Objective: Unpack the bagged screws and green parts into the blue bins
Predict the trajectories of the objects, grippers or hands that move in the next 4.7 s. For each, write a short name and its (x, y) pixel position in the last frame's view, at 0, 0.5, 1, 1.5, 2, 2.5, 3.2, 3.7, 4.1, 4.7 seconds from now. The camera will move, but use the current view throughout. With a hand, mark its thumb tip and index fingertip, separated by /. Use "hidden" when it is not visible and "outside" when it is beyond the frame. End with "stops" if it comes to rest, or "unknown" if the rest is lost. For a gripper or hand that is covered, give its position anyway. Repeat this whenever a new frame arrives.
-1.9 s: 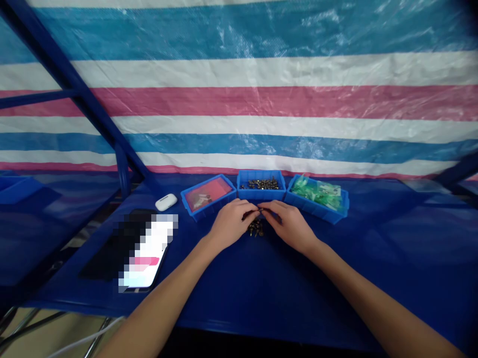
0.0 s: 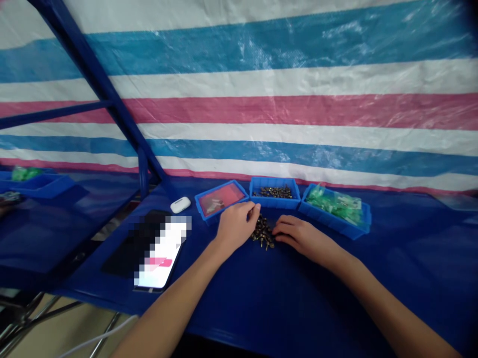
left hand: (259, 207)/(254, 220) (275, 227)/(276, 228) (271, 222)/(274, 225) (253, 202)/(250, 205) (261, 210)/(257, 214) (271, 221)/(275, 218) (272, 221)/(273, 222) (255, 202)/(261, 200) (257, 205)/(261, 204) (258, 209)/(261, 209)
right hand: (276, 238)/(271, 239) (278, 228)/(276, 225) (278, 227)/(269, 220) (281, 202)/(283, 186) (270, 231)/(268, 231) (280, 225)/(275, 220) (279, 222)/(274, 219) (275, 216)/(274, 214) (277, 225)/(283, 223) (275, 227)/(272, 226)

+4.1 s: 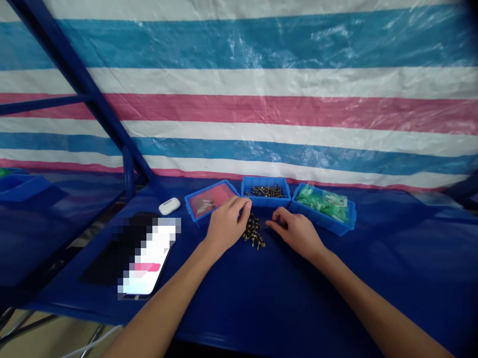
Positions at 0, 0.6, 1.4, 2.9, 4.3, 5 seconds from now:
left hand: (249, 205)/(252, 203) (250, 208)/(253, 209) (263, 221)/(263, 225) (253, 210)/(255, 216) (252, 212)/(248, 214) (257, 217)/(257, 215)
right hand: (269, 224)/(275, 222) (266, 226)/(264, 225) (269, 222)/(263, 217) (267, 215)/(262, 213) (266, 224)/(259, 222) (271, 224)/(265, 223)

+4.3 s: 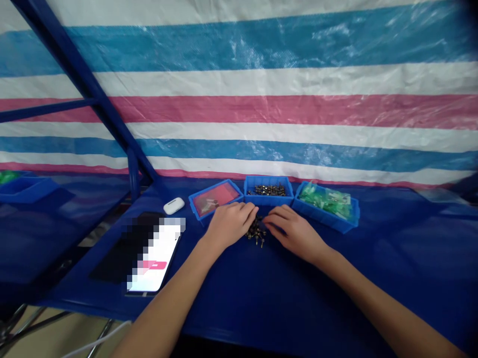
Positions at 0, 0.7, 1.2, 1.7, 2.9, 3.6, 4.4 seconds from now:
left hand: (255, 210)/(251, 212) (260, 214)/(260, 213) (266, 219)/(268, 219) (255, 208)/(259, 194) (265, 217)/(267, 218) (265, 218)/(267, 219) (248, 201)/(251, 201)

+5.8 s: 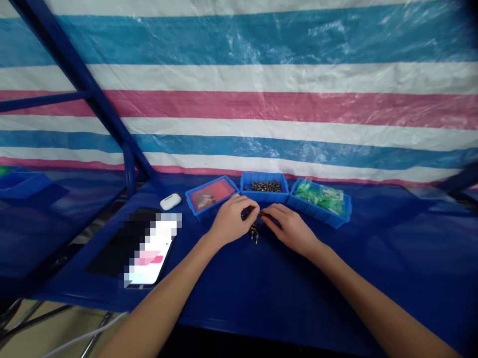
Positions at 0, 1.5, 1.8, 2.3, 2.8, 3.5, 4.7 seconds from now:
right hand: (265, 217)/(258, 214) (268, 213)/(267, 208) (266, 216)/(263, 209) (270, 220)/(267, 213) (268, 216)/(266, 214) (266, 221)/(265, 223) (263, 216)/(259, 213)

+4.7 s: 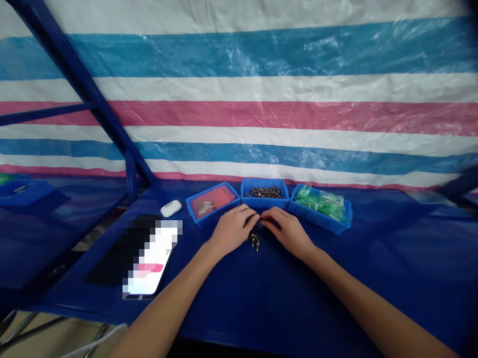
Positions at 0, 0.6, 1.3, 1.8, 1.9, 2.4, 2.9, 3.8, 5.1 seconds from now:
small dark screw: hidden hidden hidden hidden hidden hidden hidden (262, 216) (267, 194)
left hand: (256, 216)/(257, 220) (257, 216)/(257, 218) (247, 206)/(243, 210) (256, 214)/(255, 217) (259, 217)/(260, 220) (258, 217)/(258, 219) (245, 204)/(244, 203) (258, 217)/(262, 216) (247, 202)/(247, 203)
right hand: (264, 222)/(260, 220) (264, 225)/(260, 222) (260, 232)/(250, 229) (263, 223)/(262, 221) (265, 222)/(263, 219) (262, 227)/(258, 225) (274, 211)/(274, 199) (264, 222)/(264, 217) (269, 202)/(271, 198)

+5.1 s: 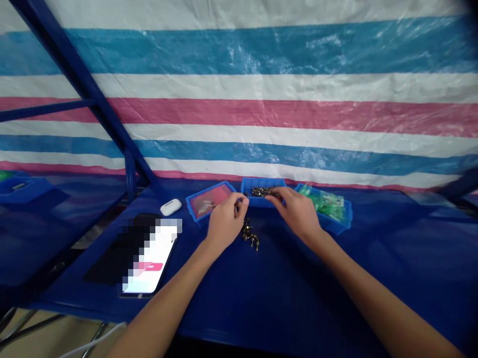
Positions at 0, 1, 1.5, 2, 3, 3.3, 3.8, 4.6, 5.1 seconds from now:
small dark screw: hidden hidden hidden (263, 217) (260, 222) (268, 195) hidden hidden hidden
left hand: (247, 202)/(247, 203) (249, 209)/(250, 214) (252, 212)/(252, 216) (260, 219)/(262, 223) (259, 222)/(260, 224) (252, 206)/(249, 214) (249, 206)/(245, 216) (259, 219)/(263, 220) (257, 213)/(258, 218)
right hand: (269, 202)/(272, 198) (263, 226)/(261, 228) (262, 229)/(260, 228) (266, 221)/(263, 217) (263, 229)/(261, 228) (268, 204)/(270, 199) (256, 223)/(253, 220) (264, 222)/(261, 221) (263, 225)/(258, 222)

